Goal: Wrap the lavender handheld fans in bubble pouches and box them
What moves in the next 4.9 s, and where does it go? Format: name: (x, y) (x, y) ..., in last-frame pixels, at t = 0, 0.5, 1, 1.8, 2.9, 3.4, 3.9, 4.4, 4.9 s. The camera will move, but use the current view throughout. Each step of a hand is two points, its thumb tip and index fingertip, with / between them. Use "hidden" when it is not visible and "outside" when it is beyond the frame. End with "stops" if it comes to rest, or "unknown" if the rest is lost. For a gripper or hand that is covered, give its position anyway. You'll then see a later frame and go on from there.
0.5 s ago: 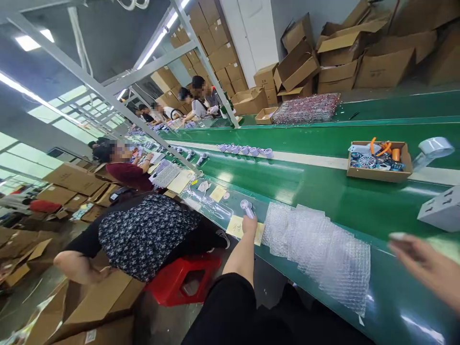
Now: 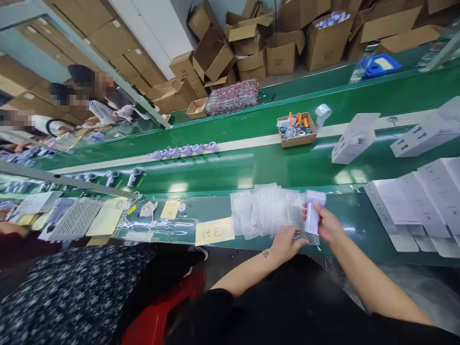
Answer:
lavender handheld fan: (313, 213) (358, 264) (356, 244) (363, 235) (342, 237) (305, 205) (349, 201) (345, 206) (345, 147)
clear bubble pouch: (295, 211) (315, 213) (325, 207) (341, 206) (342, 237) (304, 204) (353, 197) (348, 206) (348, 145)
small white product box: hidden hidden hidden hidden (408, 225) (364, 211) (347, 208) (349, 207) (348, 146)
left hand: (306, 240)/(301, 232) (313, 229)/(313, 232) (329, 221)/(325, 225) (342, 228)/(344, 225) (345, 228)/(333, 224) (297, 201)/(290, 193) (344, 205)/(346, 196) (355, 225)/(356, 205) (334, 207)/(330, 204)
right hand: (310, 204)/(307, 205) (354, 253)/(346, 238) (353, 231)/(344, 224) (358, 220)/(363, 221) (397, 216)/(404, 222) (357, 227)/(360, 223) (341, 218)/(347, 202) (343, 223)/(352, 201) (352, 160)/(353, 138)

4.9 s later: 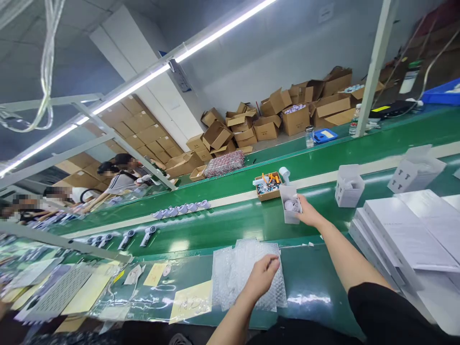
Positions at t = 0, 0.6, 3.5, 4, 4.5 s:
small white product box: (290, 204) (268, 276) stops
left hand: (278, 262)/(281, 259) (243, 284)/(246, 288) outside unknown

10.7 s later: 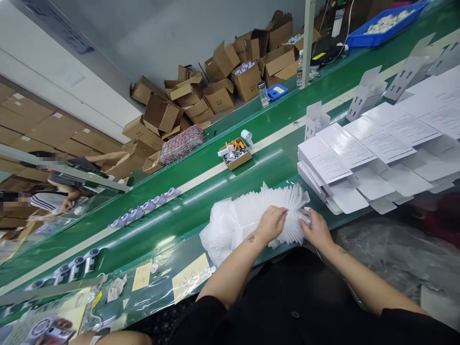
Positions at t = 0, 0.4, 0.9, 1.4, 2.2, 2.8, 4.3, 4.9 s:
bundle of bubble pouches: (270, 215) (276, 212) (281, 207) (282, 206) (278, 206) (281, 200) (268, 208) (268, 209)
thin white tie string: (296, 210) (302, 210) (296, 204) (294, 203) (292, 203) (300, 195) (285, 209) (285, 210)
left hand: (284, 217)/(289, 211) (296, 210)/(298, 210) (303, 205)/(301, 207) (292, 206)/(293, 201) (288, 202)/(286, 204) (281, 192)/(279, 195) (283, 213)/(280, 213) (281, 212)/(281, 211)
right hand: (301, 219)/(304, 209) (310, 215)/(305, 210) (293, 210)/(289, 208) (295, 208)/(293, 210) (296, 200)/(296, 204) (308, 202)/(313, 207) (284, 211)/(284, 210) (286, 212)/(288, 212)

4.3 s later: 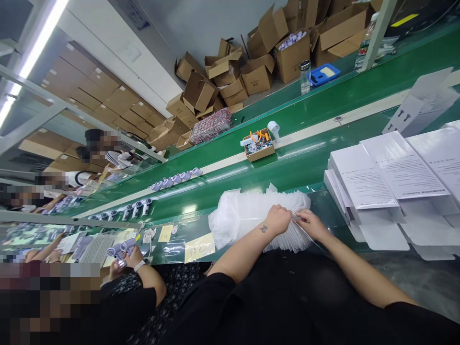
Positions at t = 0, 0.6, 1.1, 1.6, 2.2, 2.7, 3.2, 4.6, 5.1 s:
bundle of bubble pouches: (272, 218) (272, 219) (272, 220) (252, 226) (230, 232) (209, 239) stops
thin white tie string: (295, 218) (295, 218) (299, 219) (208, 197) (212, 229) (213, 228) (220, 234) hidden hidden
left hand: (291, 221)/(288, 221) (289, 220)/(290, 219) (289, 212)/(286, 213) (200, 198)/(203, 200) (213, 236)/(211, 234) (209, 229)/(214, 232) (210, 236)/(213, 237) unknown

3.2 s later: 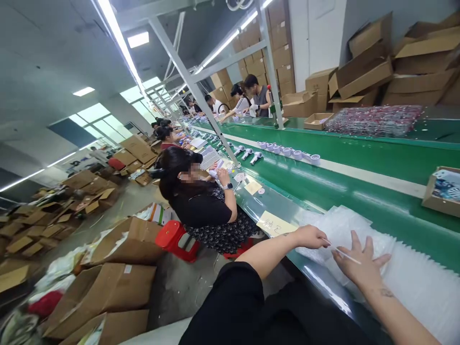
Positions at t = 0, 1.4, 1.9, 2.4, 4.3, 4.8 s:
bundle of bubble pouches: (402, 283) (402, 283) (402, 283) (402, 283) (435, 303) (416, 292)
lavender handheld fan: hidden hidden hidden (275, 198) (275, 198) (295, 206)
right hand: (338, 250)/(338, 248) (351, 261)/(350, 258) (343, 256)/(346, 254) (330, 252)/(335, 241) unknown

